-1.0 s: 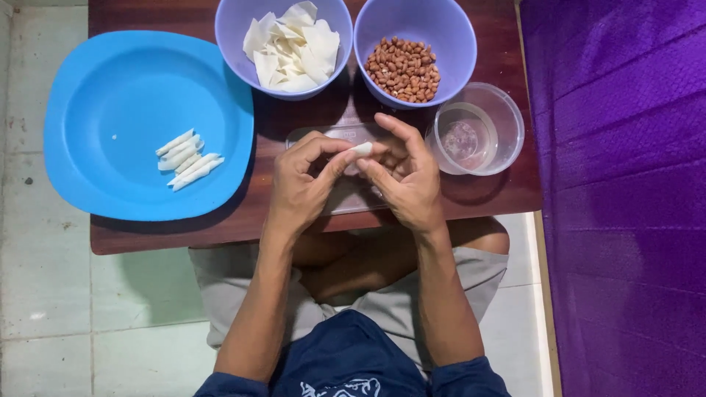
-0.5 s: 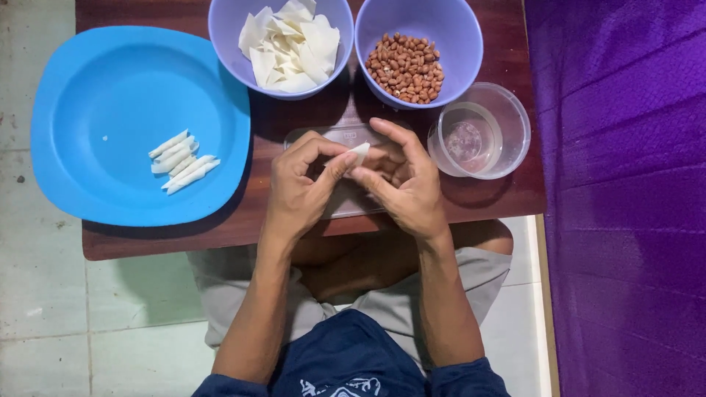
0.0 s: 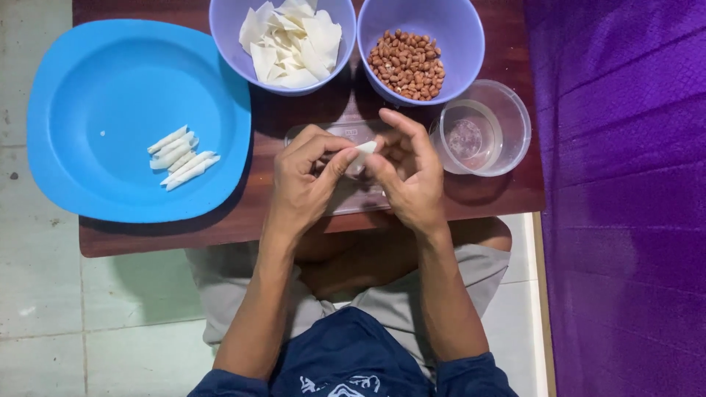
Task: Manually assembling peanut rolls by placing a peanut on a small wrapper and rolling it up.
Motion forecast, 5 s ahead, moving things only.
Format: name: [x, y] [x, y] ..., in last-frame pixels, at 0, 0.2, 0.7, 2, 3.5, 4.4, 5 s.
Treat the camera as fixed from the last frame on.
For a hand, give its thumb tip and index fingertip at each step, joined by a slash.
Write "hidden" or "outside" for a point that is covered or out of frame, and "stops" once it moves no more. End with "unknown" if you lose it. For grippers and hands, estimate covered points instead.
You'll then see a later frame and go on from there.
small white pastry wrapper: [362, 154] [360, 159] [353, 173] [346, 173] [368, 186] [368, 186] [346, 168]
left hand: [358, 150]/[359, 149] [359, 155]/[361, 144] [353, 161]/[352, 133] [331, 183]/[330, 147] [367, 111]/[402, 64] [356, 129]/[383, 79] [341, 191]/[338, 187]
right hand: [367, 158]/[385, 111] [370, 155]/[388, 113] [372, 166]/[390, 119] [360, 183]/[352, 156] [436, 75]/[425, 72] [430, 98]/[419, 80] [351, 185]/[349, 183]

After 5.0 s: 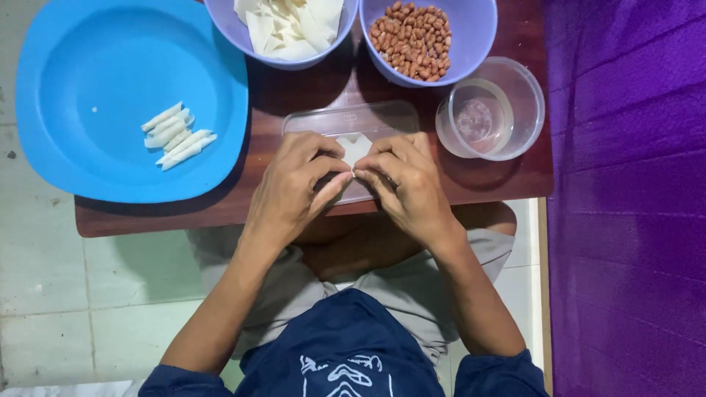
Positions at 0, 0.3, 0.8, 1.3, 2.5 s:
small white pastry wrapper: [354, 151] [356, 147] [353, 145] [347, 139] [346, 139]
left hand: [348, 175]/[345, 171] [349, 171]/[346, 169] [352, 167]/[347, 166] [348, 162]/[347, 159] [342, 162]/[341, 154]
right hand: [358, 169]/[356, 167] [359, 175]/[356, 166] [358, 164]/[352, 162] [354, 158]/[350, 157] [355, 158]/[352, 149]

